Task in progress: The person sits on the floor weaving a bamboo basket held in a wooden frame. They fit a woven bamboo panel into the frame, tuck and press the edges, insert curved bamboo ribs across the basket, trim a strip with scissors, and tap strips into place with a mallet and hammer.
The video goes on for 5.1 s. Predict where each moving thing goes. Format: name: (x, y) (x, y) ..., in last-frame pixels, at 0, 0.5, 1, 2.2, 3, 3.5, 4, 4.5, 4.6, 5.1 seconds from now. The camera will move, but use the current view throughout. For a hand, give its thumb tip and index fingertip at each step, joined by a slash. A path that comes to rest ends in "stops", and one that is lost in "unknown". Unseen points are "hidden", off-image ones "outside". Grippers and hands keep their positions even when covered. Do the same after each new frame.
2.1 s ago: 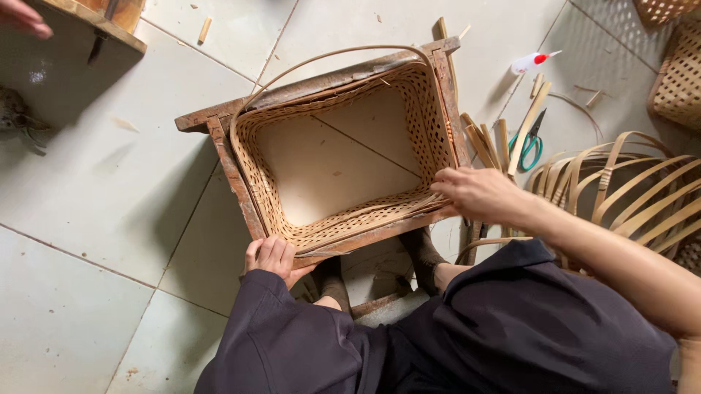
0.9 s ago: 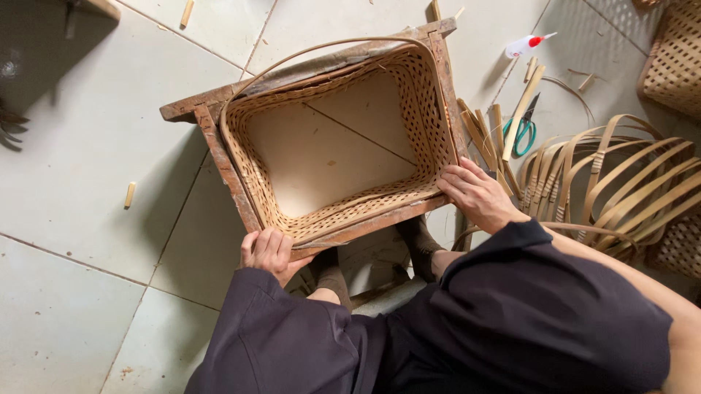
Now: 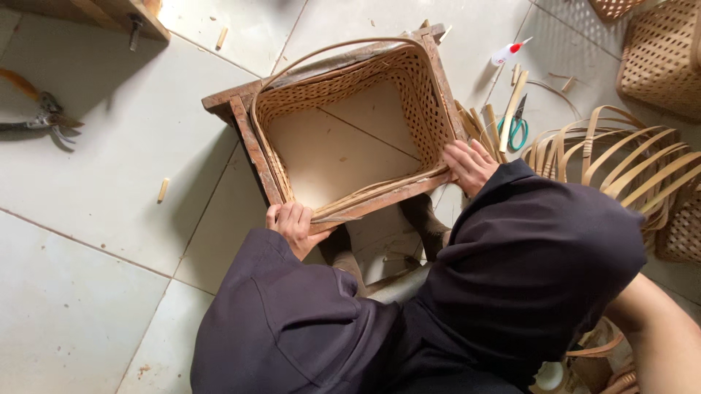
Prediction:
thin bamboo rim hoop: (334, 45) (337, 42) (340, 43) (350, 122) (344, 108) (346, 105) (347, 125) (344, 111) (344, 116) (338, 104)
left hand: (331, 230)/(309, 211) (332, 226)/(309, 210) (329, 229)/(309, 214) (259, 148)/(239, 152) (345, 113)/(354, 95) (347, 100)/(352, 96) (355, 125)/(354, 120) (351, 97)/(351, 98) (354, 100)/(353, 101) (356, 98)/(346, 101)
right hand: (456, 188)/(439, 153) (450, 168)/(444, 159) (450, 191)/(447, 160) (355, 121)/(352, 116) (403, 93)/(409, 69) (455, 121)/(454, 110) (451, 109)/(445, 115) (450, 107)/(449, 113) (450, 106)/(447, 113) (466, 128)/(479, 119)

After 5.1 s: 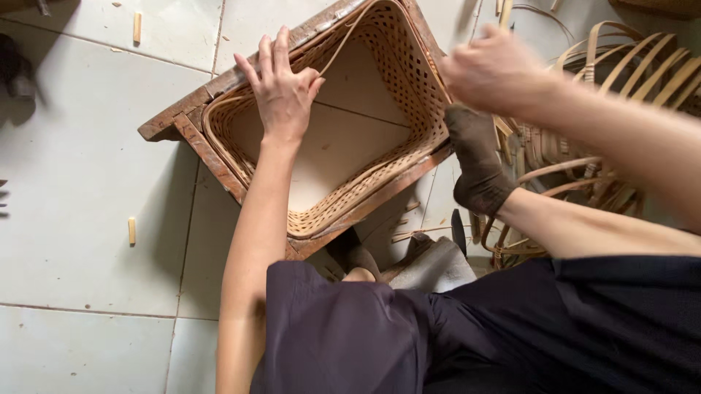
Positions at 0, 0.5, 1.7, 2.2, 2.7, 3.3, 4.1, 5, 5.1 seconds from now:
wooden frame with woven basket: (318, 120) (322, 128) (328, 143) (327, 144) (312, 149) (327, 147) (347, 124) (356, 123) (355, 124)
thin bamboo rim hoop: (305, 84) (304, 83) (312, 69) (306, 54) (302, 70) (303, 71) (303, 51) (306, 61) (305, 59)
left hand: (324, 72)/(313, 79) (323, 84)/(311, 83) (330, 81)/(284, 58) (325, 72)/(284, 64) (372, 198)/(369, 192) (370, 194)/(369, 181) (265, 204)/(257, 178) (294, 224)/(288, 234) (287, 221)/(284, 236)
right hand: (458, 84)/(472, 71) (456, 145)/(438, 130) (340, 221)/(337, 209) (341, 225)/(338, 213) (442, 149)/(447, 145) (451, 161)/(448, 147) (262, 196)/(277, 196) (354, 211)/(343, 209) (351, 213)/(339, 211)

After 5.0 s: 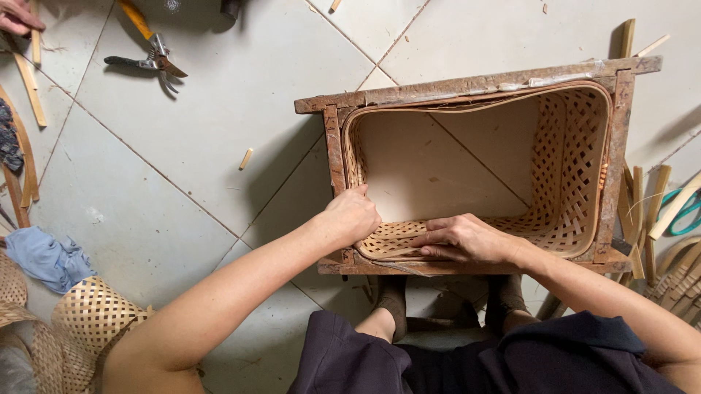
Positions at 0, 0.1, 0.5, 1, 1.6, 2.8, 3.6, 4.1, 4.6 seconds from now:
wooden frame with woven basket: (476, 173) (475, 175) (469, 176) (446, 173) (415, 122) (430, 174) (441, 189) (449, 177) (449, 179)
thin bamboo rim hoop: (469, 109) (469, 111) (463, 112) (490, 134) stops
green-handled scissors: (681, 208) (681, 208) (681, 208) (681, 208) (671, 194) (551, 223) (389, 142) (325, 125) (312, 131)
left hand: (365, 225)/(355, 230) (361, 220)/(351, 230) (349, 123)/(331, 116) (364, 157)/(343, 137) (364, 225)/(408, 189) (456, 256)/(454, 243) (374, 182)/(371, 169) (347, 154)/(332, 148) (347, 159)/(321, 155)
right hand: (424, 254)/(415, 243) (421, 256)/(410, 245) (449, 124)/(447, 110) (484, 150)/(473, 130) (650, 202)/(685, 195) (559, 239)/(541, 195) (380, 169)/(395, 156) (336, 120)/(340, 117) (331, 124)/(340, 120)

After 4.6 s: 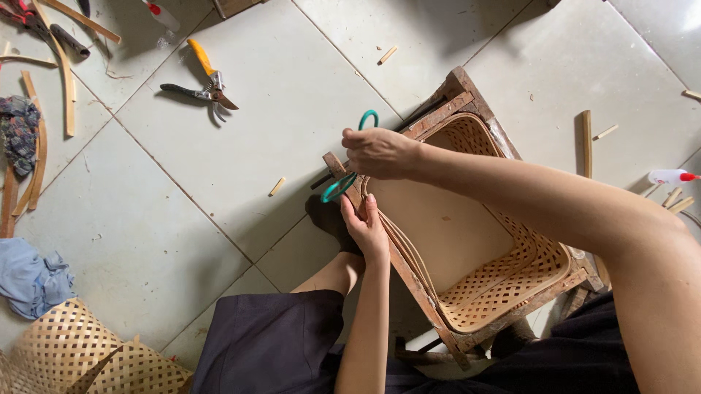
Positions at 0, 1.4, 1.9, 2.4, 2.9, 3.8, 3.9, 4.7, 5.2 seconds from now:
wooden frame with woven basket: (460, 219) (459, 220) (459, 219) (455, 221) (454, 222) (456, 219) (456, 219) (421, 206) (430, 167)
green-handled scissors: (353, 164) (357, 187) (352, 194) (329, 198) (331, 200) hidden hidden (595, 290) (595, 290)
left hand: (369, 196)/(342, 191) (376, 202)/(342, 187) (375, 203)/(344, 190) (377, 203)/(350, 195) (375, 208)/(349, 197) (342, 165)/(344, 147) (317, 159)/(320, 140) (354, 248)/(379, 221) (411, 237)/(412, 216)
right hand: (365, 162)/(375, 158) (364, 188)/(354, 176) (360, 184)/(364, 176) (328, 181)/(328, 152) (331, 198)/(337, 176) (579, 289)/(583, 267) (587, 304)/(598, 272) (497, 276)/(486, 269) (545, 202)/(546, 198)

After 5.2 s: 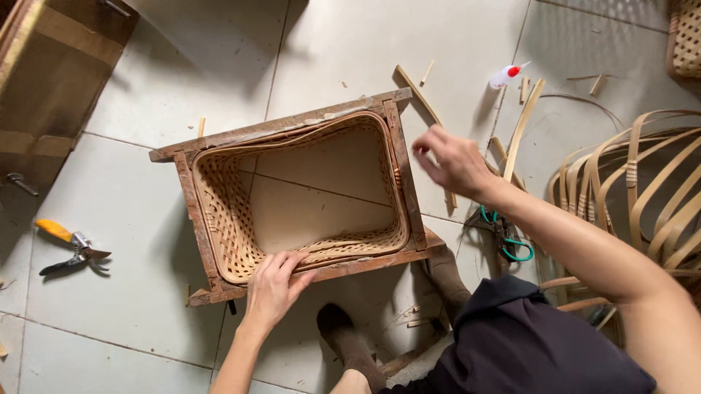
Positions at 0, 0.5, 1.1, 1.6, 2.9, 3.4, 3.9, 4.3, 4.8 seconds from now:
wooden frame with woven basket: (301, 197) (301, 199) (325, 199) (354, 203) (327, 217) (294, 197) (304, 188) (330, 221) (325, 255)
thin bamboo rim hoop: (290, 141) (291, 141) (297, 146) (313, 158) (290, 150) stops
curved bamboo rib strip: (436, 123) (436, 123) (436, 123) (436, 123) (436, 123) (439, 133) (474, 140) (571, 101) (328, 277)
left hand: (314, 273)/(306, 253) (327, 258)/(323, 254) (264, 297)/(265, 282) (288, 295)/(284, 296) (380, 289)/(377, 249) (317, 281)/(332, 246) (414, 222)/(399, 222) (412, 278)/(393, 281) (429, 268)/(398, 228)
right hand: (414, 166)/(415, 161) (407, 245)/(413, 239) (435, 265)/(420, 234) (358, 276)/(348, 266) (475, 133)/(476, 128) (450, 195)/(458, 194) (516, 158)/(516, 156) (576, 54)/(588, 39) (260, 210)/(261, 196)

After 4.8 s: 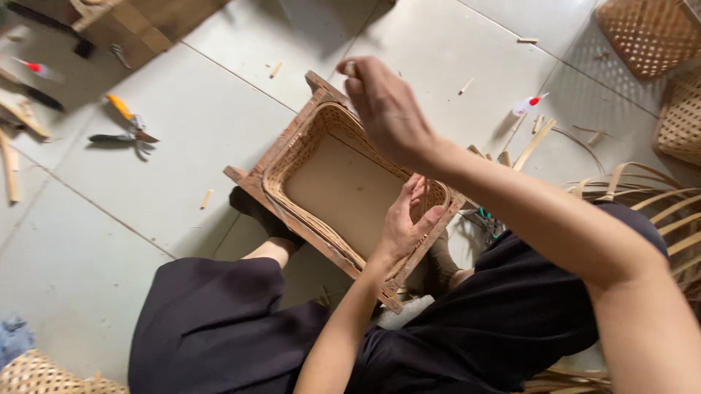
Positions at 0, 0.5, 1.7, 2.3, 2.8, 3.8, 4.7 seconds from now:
curved bamboo rib strip: (389, 126) (388, 159) (390, 159) (383, 175) (379, 164) (356, 179) (396, 168)
left hand: (435, 211)/(417, 176) (432, 203)/(433, 197) (425, 198)/(423, 194) (417, 199)/(416, 200) (415, 186)/(416, 196) (292, 146)/(311, 152) (419, 196)/(419, 188)
right hand: (348, 81)/(349, 76) (336, 109)/(347, 107) (337, 117)/(341, 108) (325, 136)/(330, 134) (328, 133)/(330, 128) (301, 111)/(311, 134) (328, 102)/(337, 105)

